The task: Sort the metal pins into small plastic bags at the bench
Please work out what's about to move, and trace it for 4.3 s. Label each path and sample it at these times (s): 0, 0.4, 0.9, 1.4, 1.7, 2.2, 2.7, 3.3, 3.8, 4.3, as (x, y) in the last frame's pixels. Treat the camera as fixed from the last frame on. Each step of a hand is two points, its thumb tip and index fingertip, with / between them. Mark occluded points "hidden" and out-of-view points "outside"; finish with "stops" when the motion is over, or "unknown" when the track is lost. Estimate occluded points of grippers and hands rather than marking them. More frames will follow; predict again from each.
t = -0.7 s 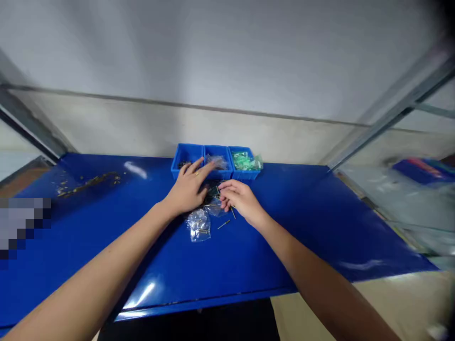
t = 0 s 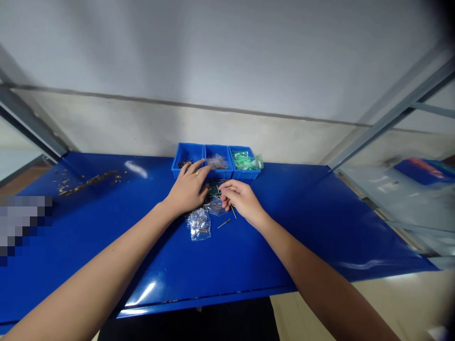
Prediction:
small clear plastic bag of pins: (215, 207) (215, 207) (217, 206) (217, 200) (218, 192) (218, 191) stops
left hand: (207, 186)/(215, 166) (208, 189)/(214, 186) (217, 214)/(214, 206) (220, 198)/(218, 201) (214, 187)/(212, 191) (222, 194)/(217, 181) (218, 196)/(217, 181) (213, 192)/(219, 191) (218, 192)/(217, 187) (214, 189)/(217, 187)
right hand: (223, 192)/(221, 191) (233, 183)/(229, 184) (231, 191)/(225, 188) (232, 191)/(223, 192) (224, 198)/(217, 185) (222, 192)/(221, 187) (222, 191)/(222, 194) (227, 187)/(222, 186) (223, 193)/(222, 183) (225, 192)/(223, 186)

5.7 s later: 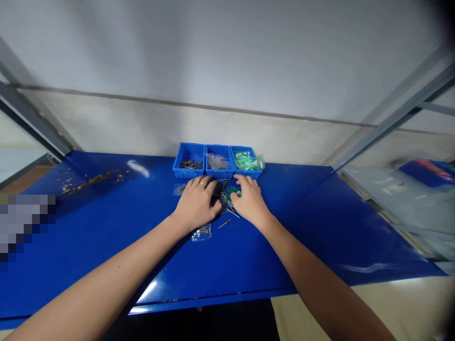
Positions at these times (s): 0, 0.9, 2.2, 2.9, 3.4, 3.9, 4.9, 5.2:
small green plastic bag: (221, 190) (220, 191) (223, 186) (224, 183) (220, 183) (221, 184) (254, 153) (251, 155)
left hand: (219, 200)/(220, 183) (213, 190)/(217, 182) (220, 187)/(216, 192) (216, 186)/(219, 186) (216, 188)/(215, 184) (216, 190)/(219, 181) (213, 193)/(221, 188) (211, 192)/(220, 189)
right hand: (236, 193)/(233, 177) (227, 196)/(224, 187) (228, 185)/(229, 183) (228, 185)/(225, 181) (226, 187)/(226, 185) (228, 186)/(226, 186) (244, 170)/(251, 151) (247, 170)/(248, 156)

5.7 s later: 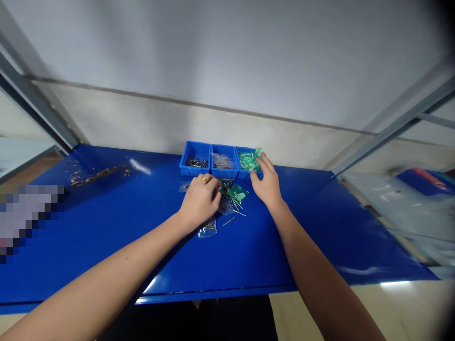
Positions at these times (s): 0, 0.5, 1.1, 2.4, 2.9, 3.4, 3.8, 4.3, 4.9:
small clear plastic bag of pins: (184, 187) (196, 188) (211, 190) (226, 186) (228, 188) (228, 189) (224, 187) stops
left hand: (216, 190)/(221, 188) (212, 195)/(200, 188) (210, 191)/(211, 192) (227, 189)/(228, 195) (229, 191)/(228, 199) (227, 188)/(227, 194) (222, 187)/(222, 190) (227, 190)/(226, 186) (226, 190)/(219, 184)
right hand: (253, 171)/(254, 159) (259, 174)/(252, 174) (246, 180)/(240, 181) (232, 186)/(229, 188) (234, 185)/(232, 188) (233, 186)/(231, 190) (230, 185)/(227, 188) (228, 190)/(231, 187) (228, 192)/(236, 187)

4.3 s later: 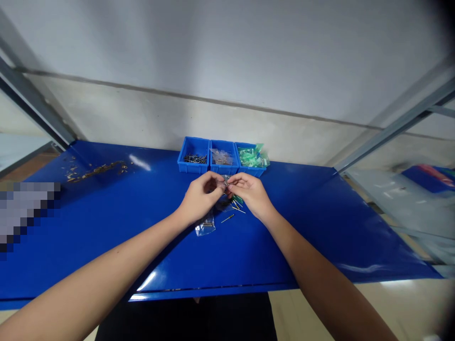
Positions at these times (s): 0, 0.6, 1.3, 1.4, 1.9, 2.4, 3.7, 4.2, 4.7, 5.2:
small clear plastic bag of pins: (225, 183) (223, 182) (224, 182) (224, 182) (225, 184) (215, 175) hidden hidden hidden hidden
small clear plastic bag of pins: (205, 223) (205, 223) (205, 223) (205, 223) (205, 223) (205, 223) (210, 214) (217, 198) (225, 183) (226, 181)
left hand: (226, 186)/(225, 183) (224, 186)/(217, 180) (224, 186)/(222, 177) (225, 185)/(222, 178) (226, 185)/(224, 185) (214, 174)/(211, 171) (210, 230)/(213, 193) (215, 198)/(212, 198) (223, 182)/(219, 187) (221, 180)/(221, 188)

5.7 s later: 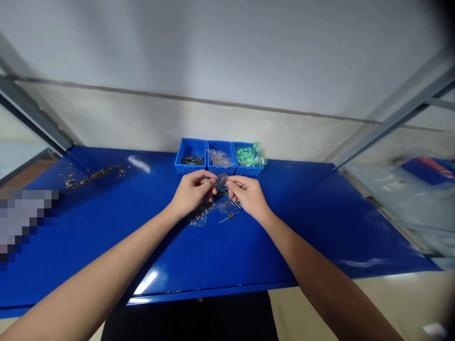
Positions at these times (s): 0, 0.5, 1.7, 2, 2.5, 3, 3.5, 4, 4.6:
small clear plastic bag of pins: (222, 183) (220, 186) (223, 160) stops
small clear plastic bag of pins: hidden hidden (206, 202) (206, 202) (209, 199) (212, 196) (222, 184) stops
left hand: (218, 180)/(218, 181) (218, 183)/(218, 183) (219, 178)/(221, 158) (208, 181)/(218, 175) (211, 198)/(205, 194) (209, 187)/(214, 189) (223, 183)/(219, 177) (224, 183)/(222, 184) (222, 182)/(216, 187)
right hand: (227, 182)/(223, 182) (227, 182)/(223, 182) (239, 176)/(238, 177) (238, 178)/(236, 179) (235, 182)/(231, 183) (230, 185)/(228, 186) (225, 185)/(225, 185) (227, 183)/(228, 182) (226, 181)/(228, 185)

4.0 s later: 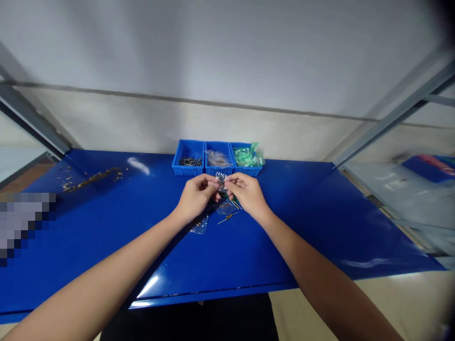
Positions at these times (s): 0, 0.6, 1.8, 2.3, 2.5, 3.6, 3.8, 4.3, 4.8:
small clear plastic bag of pins: (221, 182) (221, 182) (221, 182) (221, 176) (216, 159) stops
small clear plastic bag of pins: (224, 207) (224, 207) (224, 207) (224, 207) (224, 207) (222, 189) (219, 185) stops
left hand: (221, 184)/(220, 185) (219, 182)/(213, 187) (221, 186)/(217, 181) (219, 179)/(220, 171) (217, 177)/(213, 149) (219, 190)/(224, 188) (214, 180)/(215, 177) (220, 186)/(213, 171) (219, 185)/(215, 175)
right hand: (224, 183)/(225, 183) (223, 181)/(226, 186) (223, 185)/(229, 179) (230, 177)/(234, 175) (234, 175)/(237, 174) (229, 180)/(227, 178) (223, 188)/(224, 178) (224, 184)/(228, 180) (224, 186)/(227, 183)

